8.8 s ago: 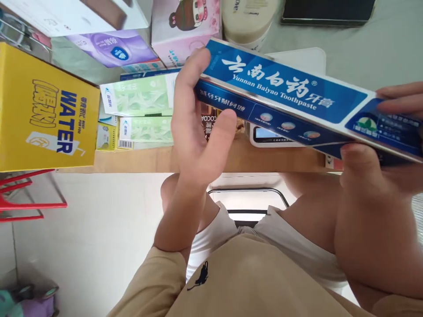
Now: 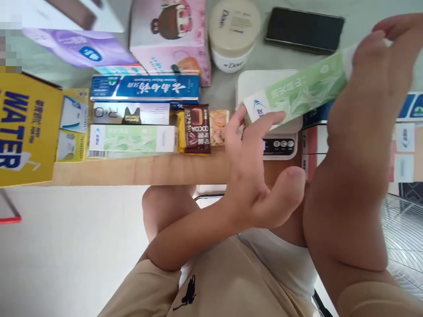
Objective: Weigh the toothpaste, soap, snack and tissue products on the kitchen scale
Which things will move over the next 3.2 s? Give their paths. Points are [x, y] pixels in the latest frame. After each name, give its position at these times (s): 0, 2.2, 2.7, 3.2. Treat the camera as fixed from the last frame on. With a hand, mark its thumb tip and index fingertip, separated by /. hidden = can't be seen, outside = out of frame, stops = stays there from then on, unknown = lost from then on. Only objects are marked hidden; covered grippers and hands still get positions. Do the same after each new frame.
green and white toothpaste box: [301, 91] [299, 92] [392, 69] [422, 139]
left hand: [300, 171]/[296, 120] [277, 136]/[255, 96] [286, 162]/[298, 65] [369, 174]/[398, 115]

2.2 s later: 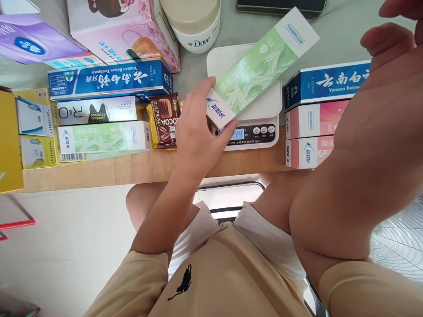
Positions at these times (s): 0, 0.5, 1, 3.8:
green and white toothpaste box: [260, 70] [302, 26] [401, 115] [380, 108]
left hand: [247, 126]/[220, 81] [242, 156]/[213, 33] [345, 159]/[375, 88] outside

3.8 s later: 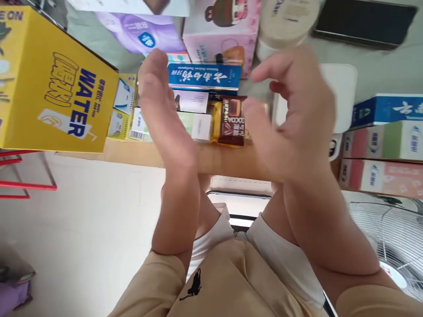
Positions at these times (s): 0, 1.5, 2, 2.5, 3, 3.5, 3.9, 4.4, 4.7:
green and white toothpaste box: [180, 126] [167, 125] [227, 73] [299, 95] [330, 78] [341, 72] [348, 76] stops
left hand: [125, 84]/[156, 54] [106, 80]/[148, 91] [144, 83]/[144, 72] [248, 57]/[257, 43] [319, 45]/[298, 46] [284, 60]/[282, 37] [309, 76]/[292, 52] [321, 69]/[331, 81] [311, 72]/[306, 98]
right hand: [250, 107]/[243, 90] [185, 138]/[185, 122] unknown

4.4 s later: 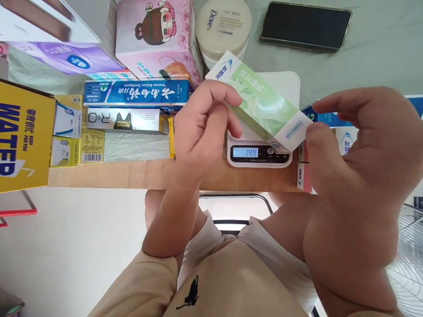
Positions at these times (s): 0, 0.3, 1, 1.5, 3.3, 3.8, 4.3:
green and white toothpaste box: [259, 101] [259, 101] [252, 97] [383, 198] [409, 181] [370, 185] [370, 185]
left hand: [229, 100]/[244, 110] [224, 101]/[226, 127] [193, 91]/[199, 110] [240, 117]/[268, 126] [370, 219]/[339, 149] [169, 138]/[190, 160] [148, 141]/[151, 147]
right hand: [310, 129]/[309, 111] [299, 131]/[301, 114] [265, 128]/[257, 106] [370, 232]/[389, 230] unknown

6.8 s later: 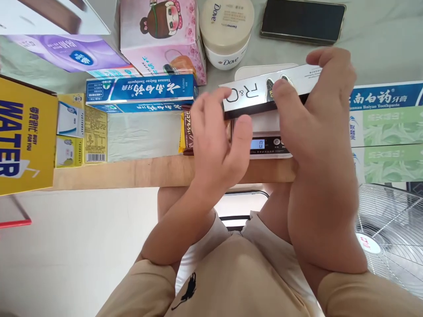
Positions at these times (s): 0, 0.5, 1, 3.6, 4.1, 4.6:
silver R&O bamboo charcoal toothpaste box: [272, 90] [272, 95] [272, 95] hidden hidden outside
left hand: [244, 113]/[240, 95] [203, 117]/[206, 115] [229, 123]/[224, 109] unknown

